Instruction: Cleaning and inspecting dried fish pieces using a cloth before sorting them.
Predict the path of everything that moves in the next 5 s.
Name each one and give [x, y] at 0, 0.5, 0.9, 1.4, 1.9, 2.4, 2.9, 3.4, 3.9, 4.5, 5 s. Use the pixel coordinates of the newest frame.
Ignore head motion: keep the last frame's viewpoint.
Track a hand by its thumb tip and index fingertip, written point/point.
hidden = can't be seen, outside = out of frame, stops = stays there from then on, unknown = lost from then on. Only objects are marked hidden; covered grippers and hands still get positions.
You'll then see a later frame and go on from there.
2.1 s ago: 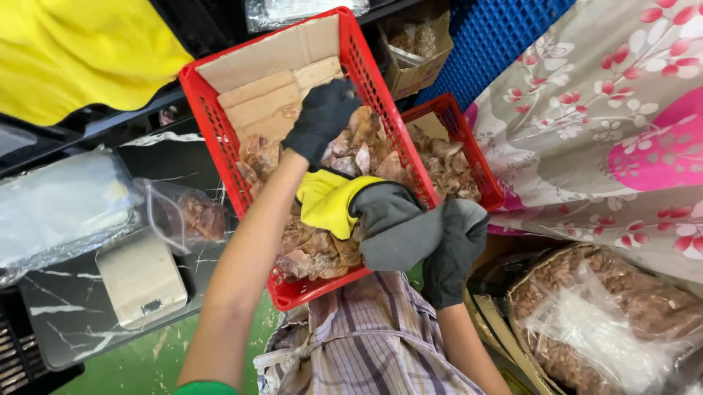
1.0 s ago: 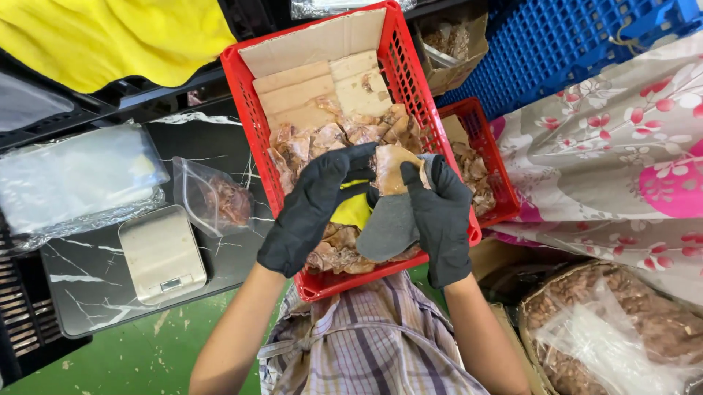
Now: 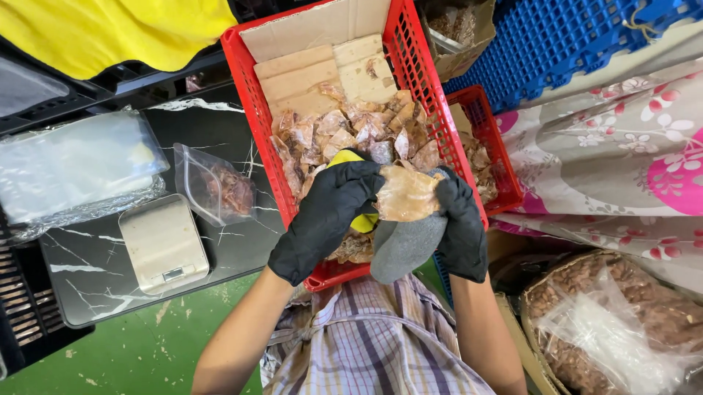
grey and yellow cloth: [395, 233] [396, 218] [394, 225] [397, 224] [405, 214] [397, 216] [386, 212] [383, 215] [387, 211] stops
broad tan dried fish piece: [408, 193] [404, 192] [399, 172] [444, 152] hidden hidden hidden hidden hidden hidden hidden
pale pink dried fish piece: hidden hidden hidden hidden hidden hidden hidden hidden [363, 82] [379, 86] [395, 90]
left hand: [377, 172]/[380, 172] [393, 178]/[396, 169] [367, 170]/[380, 141] [436, 143]/[437, 107] [438, 84]/[417, 90] [411, 155]/[402, 129] [388, 136]/[389, 126] [373, 98]/[385, 78] [364, 56]/[355, 60] [375, 96]/[364, 80] [391, 87]/[388, 84]
right hand: [445, 183]/[435, 176] [401, 200]/[413, 179] [404, 200]/[415, 183] [416, 211]/[427, 200] [450, 212]/[453, 218] [404, 209]/[403, 207] [413, 195]/[409, 196] [389, 220]/[392, 204] [401, 205]/[409, 190] [398, 183]/[412, 170] [416, 164]/[434, 156]

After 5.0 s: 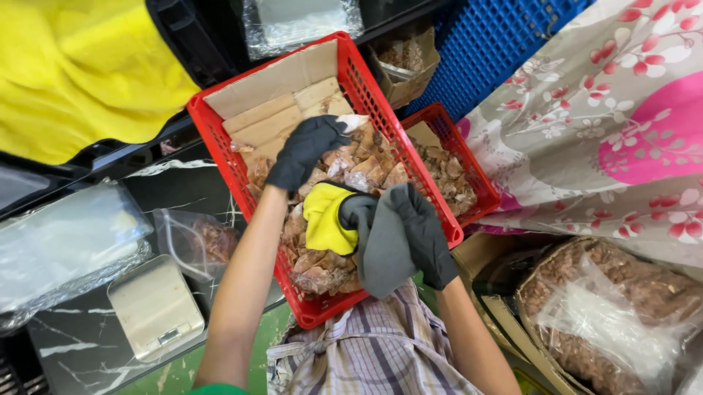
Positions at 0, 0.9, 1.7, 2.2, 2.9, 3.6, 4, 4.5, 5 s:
grey and yellow cloth: [362, 230] [357, 233] [357, 227] [356, 219] [344, 234] [352, 228] [354, 222] [365, 223] [350, 219]
pale pink dried fish piece: [350, 123] [332, 162] [329, 171] [326, 175] [317, 177] hidden hidden [308, 165] [314, 190]
left hand: [346, 121]/[344, 118] [324, 174]/[326, 166] [334, 177]/[331, 173] [307, 196]/[302, 170] [316, 181]/[316, 178] [320, 170]/[318, 170] [314, 180]/[315, 178] [297, 178]/[301, 173] [316, 199]/[312, 182]
right hand: [380, 186]/[397, 176] [335, 156]/[345, 149] [330, 147]/[340, 143] [353, 161]/[359, 153] [326, 178]/[328, 159] [323, 172]/[324, 154] [323, 156]/[329, 138] [314, 204]/[317, 171] [316, 147]/[323, 140]

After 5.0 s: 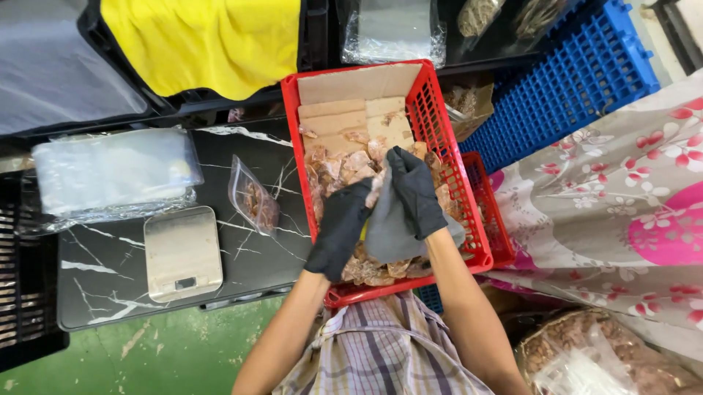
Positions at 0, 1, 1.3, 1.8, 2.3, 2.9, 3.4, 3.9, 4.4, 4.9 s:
grey and yellow cloth: [395, 225] [391, 242] [392, 243] [390, 244] [390, 243] [387, 243] [387, 241] [388, 242] [385, 243] [390, 239]
pale pink dried fish piece: [376, 188] [383, 187] [387, 188] [384, 198] [380, 205] [376, 208] [366, 189] [368, 203] [363, 202] [354, 191]
left hand: [382, 192]/[379, 178] [387, 199]/[377, 170] [392, 207]/[384, 184] [386, 206]/[383, 189] [376, 198]/[373, 193] [380, 187]/[375, 192] [382, 201]/[371, 189] [364, 194]/[351, 200] [358, 190]/[348, 196] [360, 181]/[353, 187]
right hand: [388, 152]/[391, 149] [381, 190]/[388, 182] [383, 185]/[391, 179] [385, 185]/[389, 188] [386, 195]/[385, 197] [386, 190]/[387, 187] [365, 196]/[370, 186] [354, 208]/[370, 187] [365, 200]/[377, 188] [361, 197]/[365, 180]

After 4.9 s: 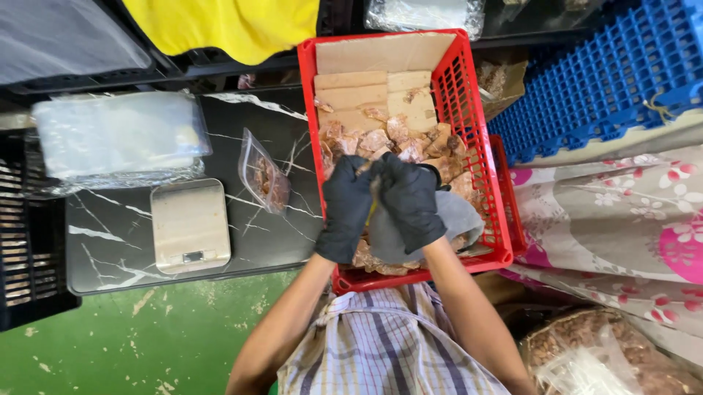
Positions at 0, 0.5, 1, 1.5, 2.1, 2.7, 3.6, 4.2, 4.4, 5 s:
grey and yellow cloth: [404, 223] [407, 223] [403, 224] [404, 225] [406, 225] [407, 225] [404, 229] [404, 218] [412, 225] [414, 212]
pale pink dried fish piece: [369, 170] [369, 160] [377, 169] [370, 158] [367, 167] [386, 160] [393, 182] [407, 151] [502, 152] hidden
small brown dried fish piece: [324, 106] [324, 106] [324, 106] [324, 106] [324, 106] [324, 106] [324, 106] [324, 106] [324, 106] [374, 132]
left hand: [376, 160]/[369, 166] [372, 153]/[365, 156] [382, 169]/[378, 168] [373, 152]/[370, 152] [368, 167]/[365, 171] [384, 154]/[379, 152] [382, 151]/[377, 162] [406, 140]/[396, 141] [505, 119]/[510, 111] [337, 93]/[338, 91]
right hand: [376, 177]/[381, 159] [371, 181]/[378, 167] [382, 166]/[388, 156] [375, 179]/[382, 173] [370, 168]/[377, 167] [386, 182]/[393, 187] [387, 180]/[393, 174] [411, 171]/[411, 173] [424, 172]/[425, 174] [434, 165]/[437, 169]

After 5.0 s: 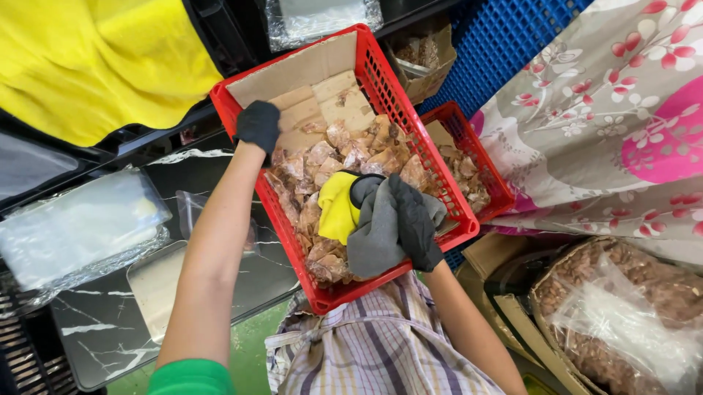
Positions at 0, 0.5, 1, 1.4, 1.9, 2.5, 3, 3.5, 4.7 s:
grey and yellow cloth: [369, 219] [364, 223] [368, 238] [369, 233] [370, 228] [364, 239] [368, 236] [384, 237] [360, 224]
small brown dried fish piece: [307, 156] [362, 172] [370, 188] [357, 190] [341, 193] [348, 203] [345, 181] [483, 169] hidden
left hand: [272, 124]/[273, 122] [368, 165]/[364, 150] [368, 182]/[368, 173] [353, 193]/[348, 173] [345, 190]/[341, 183] [353, 191]/[350, 179] [350, 175]/[345, 164] [490, 125]/[473, 88] [341, 168]/[339, 147]
right hand: [370, 171]/[380, 170] [354, 165]/[359, 162] [368, 181]/[370, 176] [346, 220]/[354, 186] [349, 201]/[360, 184] [347, 184]/[357, 173] [350, 216]/[358, 196] [389, 212]/[394, 201] [352, 170]/[355, 155]

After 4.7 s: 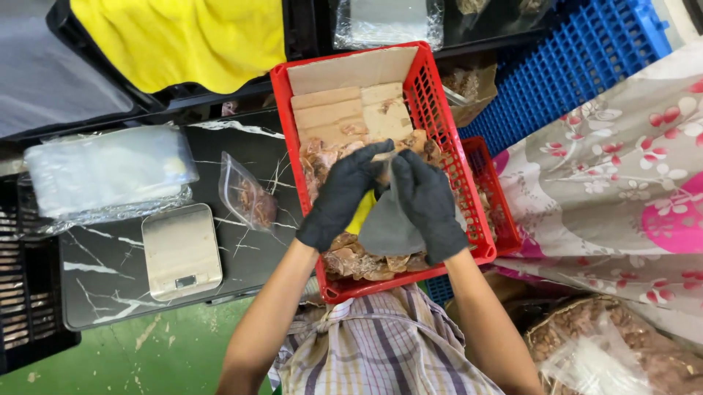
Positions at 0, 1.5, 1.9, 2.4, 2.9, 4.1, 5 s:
pinkish-brown dried fish piece: [383, 160] hidden hidden hidden hidden [367, 183] hidden
left hand: [383, 160]/[385, 141] [368, 178]/[372, 169] [364, 181]/[368, 162] [373, 175]/[374, 164] [374, 177]/[374, 158] [346, 179]/[354, 171] [354, 165]/[359, 166]
right hand: [393, 165]/[396, 153] [366, 157]/[372, 156] [370, 151]/[378, 153] [367, 159]/[379, 159] [372, 150]/[377, 159] [371, 178]/[384, 170] [359, 163]/[365, 152]

